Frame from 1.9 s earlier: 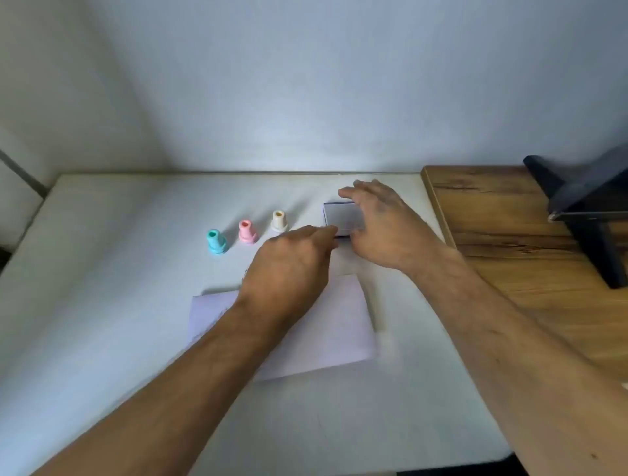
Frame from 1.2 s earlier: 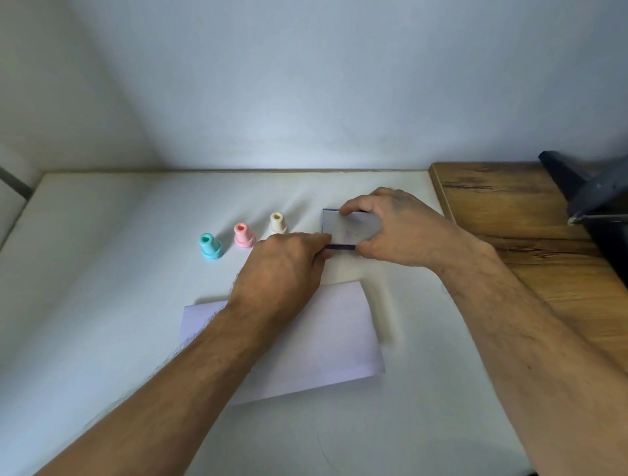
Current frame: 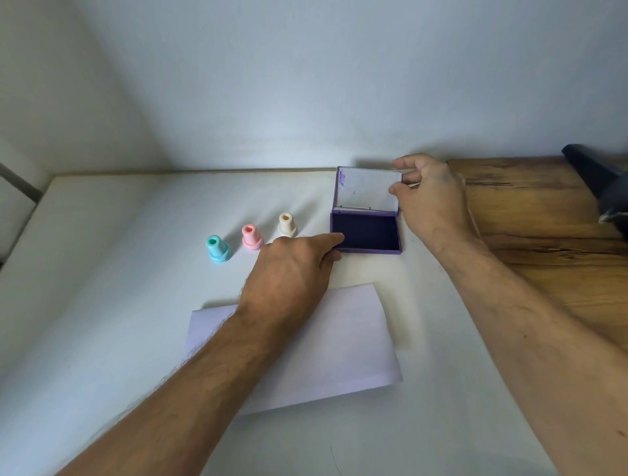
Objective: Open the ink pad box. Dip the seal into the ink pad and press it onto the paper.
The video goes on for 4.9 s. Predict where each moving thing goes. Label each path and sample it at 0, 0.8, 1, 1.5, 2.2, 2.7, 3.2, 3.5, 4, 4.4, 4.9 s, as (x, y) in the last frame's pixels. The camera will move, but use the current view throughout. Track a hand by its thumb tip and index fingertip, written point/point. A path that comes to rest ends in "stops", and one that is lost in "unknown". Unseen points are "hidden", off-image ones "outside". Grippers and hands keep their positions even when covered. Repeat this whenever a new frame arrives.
purple ink pad box with hinged lid: (367, 213) (365, 214) (364, 213) (324, 197) stops
cream seal stamp: (286, 225) (286, 225) (286, 225) (286, 225) (286, 225) (292, 234) (286, 199) (282, 200) (283, 201) (281, 203) (297, 187)
white stamp cap with rainbow sticker: hidden hidden hidden hidden hidden hidden (275, 199) (270, 201) (267, 200) (268, 202) (258, 182)
left hand: (335, 244)/(342, 226) (337, 243)/(342, 225) (336, 242)/(341, 224) (289, 217)/(295, 199) (253, 197)/(265, 182) (254, 205)/(263, 189) (274, 208)/(262, 168) (276, 214)/(264, 176) (281, 211)/(264, 183) (275, 211)/(267, 186) (263, 197)/(259, 169)
right hand: (400, 182)/(395, 162) (391, 187)/(395, 165) (389, 185)/(394, 166) (346, 199)/(337, 181) (294, 231)/(279, 189) (290, 230)/(284, 212) (289, 190)/(289, 186) (287, 199)/(274, 191) (290, 217)/(280, 190) (286, 210)/(279, 195) (297, 195)/(292, 174)

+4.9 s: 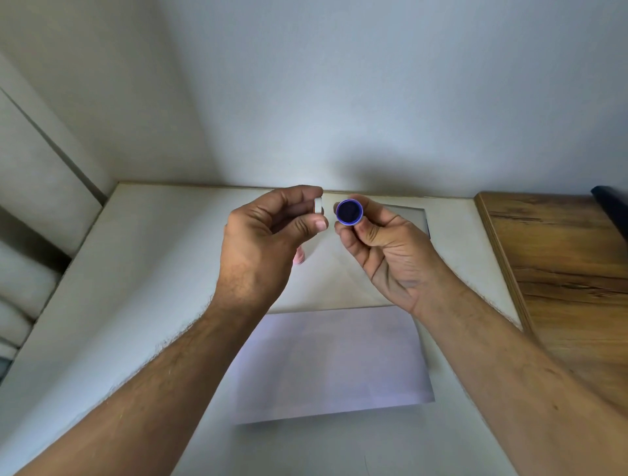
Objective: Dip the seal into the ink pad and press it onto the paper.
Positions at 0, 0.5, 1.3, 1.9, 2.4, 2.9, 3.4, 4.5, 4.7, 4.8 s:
cream seal stamp: (349, 212) (359, 203) (391, 237) (383, 248) (383, 248) (382, 250) (382, 249) (384, 241) (363, 242) (349, 261)
white stamp cap with rainbow sticker: (319, 206) (322, 206) (353, 255) (347, 276) (342, 266) (344, 266) (351, 276) (323, 267) (290, 282) (263, 299)
left hand: (322, 220)/(320, 195) (326, 221)/(324, 196) (363, 268)/(357, 243) (357, 284)/(349, 267) (345, 276)/(351, 254) (351, 273)/(352, 252) (353, 288)/(360, 265) (329, 282)/(335, 263) (299, 306)/(298, 279) (270, 324)/(271, 297)
right hand: (349, 220)/(347, 201) (366, 213)/(359, 197) (388, 231)/(394, 225) (378, 242)/(386, 245) (385, 242)/(386, 242) (393, 241)/(391, 241) (396, 243)/(387, 245) (400, 240)/(386, 230) (378, 236)/(376, 226) (366, 260)/(362, 247)

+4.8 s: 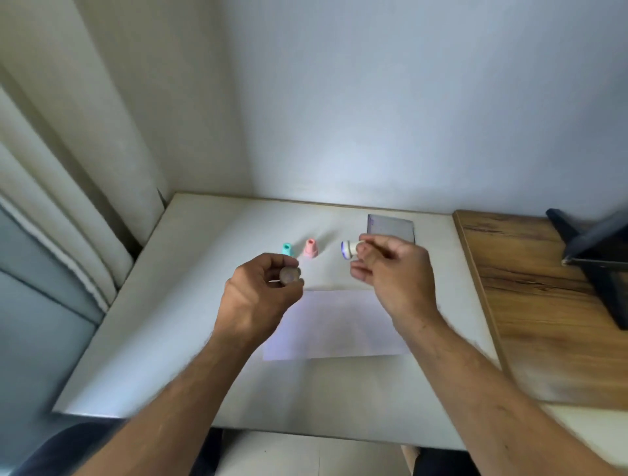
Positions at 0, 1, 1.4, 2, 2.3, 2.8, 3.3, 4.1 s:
cream seal stamp: (351, 249) (309, 262) (299, 271) (293, 284) (281, 295) (280, 297) stops
white stamp cap with rainbow sticker: (289, 276) (266, 266) stops
left hand: (297, 285)/(299, 267) (271, 270)/(263, 263) (281, 306)/(273, 280) (277, 310)/(274, 292) stops
right hand: (363, 247)/(360, 239) (317, 265)/(309, 257) (307, 273)/(295, 261) (299, 277)/(298, 272) (278, 293)/(282, 288) (274, 295)/(280, 291) stops

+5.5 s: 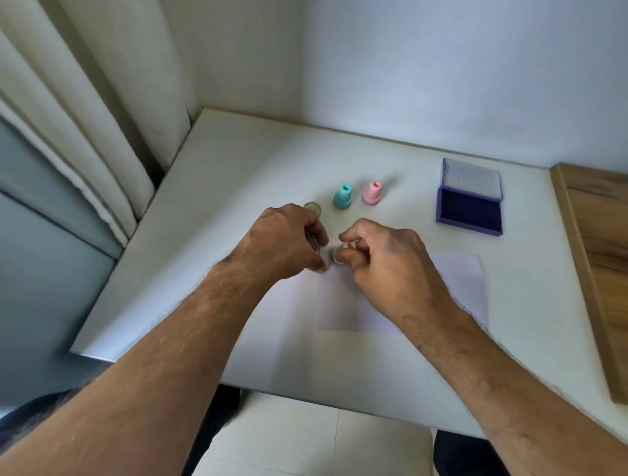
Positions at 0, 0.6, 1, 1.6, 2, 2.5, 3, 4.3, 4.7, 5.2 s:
cream seal stamp: (341, 251) (392, 237) (390, 219) (387, 209) (397, 196) (402, 186) (407, 179) (402, 193) (411, 184) (411, 195)
white stamp cap with rainbow sticker: (312, 208) (312, 208) (312, 208) (309, 212) (334, 148) (356, 160) (380, 173) (376, 199) (391, 187) hidden
left hand: (326, 265)/(327, 245) (337, 235)/(330, 211) (335, 217)/(329, 190) (325, 213)/(317, 202) (359, 151)/(354, 130) (376, 165)/(365, 168) (390, 183)/(389, 149) (387, 206)/(394, 186) (375, 181)/(364, 153) (344, 174)/(361, 142)
right hand: (341, 249)/(342, 239) (402, 234)/(401, 227) (399, 217)/(394, 211) (394, 211)/(392, 201) (394, 210)/(403, 190) (399, 202)/(404, 180) (398, 198)/(409, 171) (399, 208)/(402, 186) (419, 191)/(420, 183) (413, 187)/(418, 173)

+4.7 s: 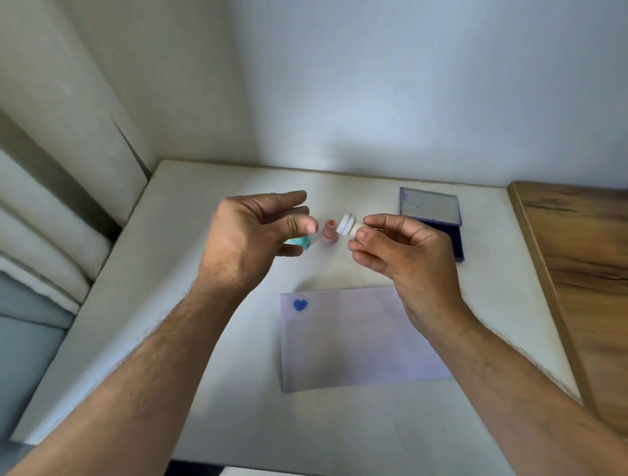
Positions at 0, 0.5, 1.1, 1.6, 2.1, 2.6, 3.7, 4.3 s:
cream seal stamp: (352, 227) (363, 232) (368, 229) stops
pink seal stamp: (330, 232) (330, 232) (330, 232) (329, 233) (368, 235) (366, 234) (385, 220) (439, 217)
pink stamp cap with smiley sticker: hidden hidden hidden hidden (355, 235) (356, 233) (346, 221) (354, 234)
left hand: (317, 226)/(306, 198) (289, 220)/(301, 188) (289, 218)/(301, 189) (291, 218)/(304, 191) (326, 241)/(348, 203) (366, 254)/(363, 223) (348, 239)/(352, 207) (357, 251)/(362, 222)
right hand: (363, 232)/(365, 223) (364, 223)/(369, 208) (363, 218)/(377, 193) (329, 225)/(320, 213) (372, 234)/(376, 222) (369, 243)/(365, 225) (384, 230)/(372, 217) (443, 215)/(448, 198)

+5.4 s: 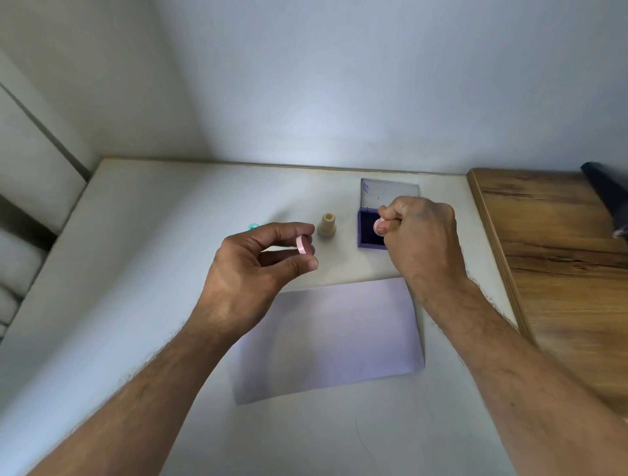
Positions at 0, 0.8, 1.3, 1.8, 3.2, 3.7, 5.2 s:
pink seal stamp: (380, 227) (380, 227) (381, 226) (349, 237) (296, 285) (279, 300) (276, 304)
pink stamp cap with smiley sticker: (303, 245) (297, 246) (295, 245) (240, 270) stops
left hand: (314, 260)/(315, 233) (303, 264)/(312, 234) (298, 263)/(305, 235) (251, 281)/(249, 261) (255, 277)/(250, 273) stops
right hand: (395, 224)/(380, 218) (396, 218)/(380, 220) (398, 226)/(384, 218) (358, 237)/(355, 225) (302, 277)/(296, 269) (276, 298)/(274, 276) (285, 296)/(280, 304)

